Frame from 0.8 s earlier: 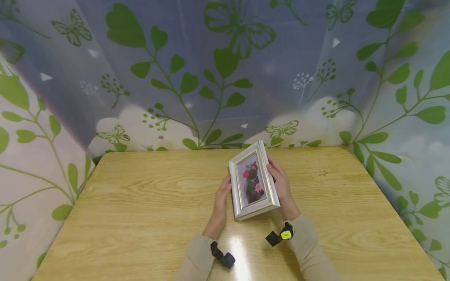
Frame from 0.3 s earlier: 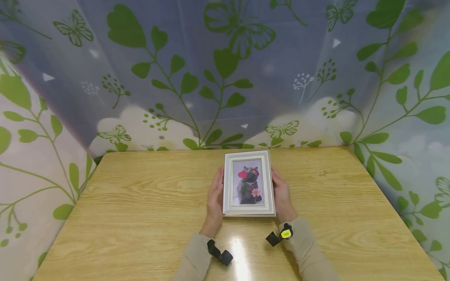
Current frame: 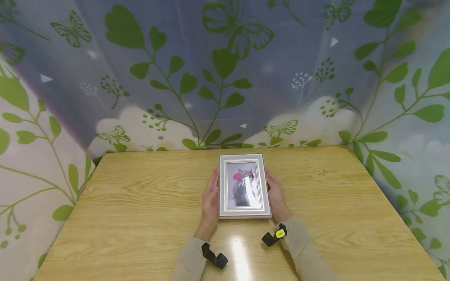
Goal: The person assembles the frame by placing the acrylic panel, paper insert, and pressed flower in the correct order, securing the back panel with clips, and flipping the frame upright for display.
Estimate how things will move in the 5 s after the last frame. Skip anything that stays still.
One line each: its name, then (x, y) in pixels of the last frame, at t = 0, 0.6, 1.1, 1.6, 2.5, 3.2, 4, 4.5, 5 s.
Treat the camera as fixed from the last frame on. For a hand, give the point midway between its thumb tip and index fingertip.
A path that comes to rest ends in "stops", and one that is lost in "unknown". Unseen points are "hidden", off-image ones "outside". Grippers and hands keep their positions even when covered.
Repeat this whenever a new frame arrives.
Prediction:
white picture frame with cat picture and pressed flowers: (244, 186) (240, 185) (236, 179) (238, 177) (236, 174) (237, 178) (233, 177) (230, 176) (227, 180)
left hand: (218, 177) (219, 178) (218, 181) (219, 181) (219, 180) (215, 178) (212, 169) (217, 162) (223, 164)
right hand: (263, 169) (260, 168) (262, 164) (263, 165) (257, 163) (256, 169) (251, 177) (243, 182) (235, 187)

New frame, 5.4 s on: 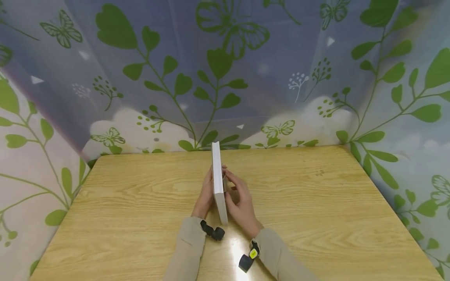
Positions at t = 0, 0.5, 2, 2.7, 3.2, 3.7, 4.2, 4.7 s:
white picture frame with cat picture and pressed flowers: (219, 183) (218, 183) (228, 181) (235, 175) (235, 172) (234, 169) (231, 165) (232, 164)
left hand: (223, 166) (222, 166) (219, 167) (214, 175) (215, 177) (214, 174) stops
right hand: (227, 181) (228, 181) (240, 186) (253, 167) (252, 161) (252, 160) (252, 170) (253, 169)

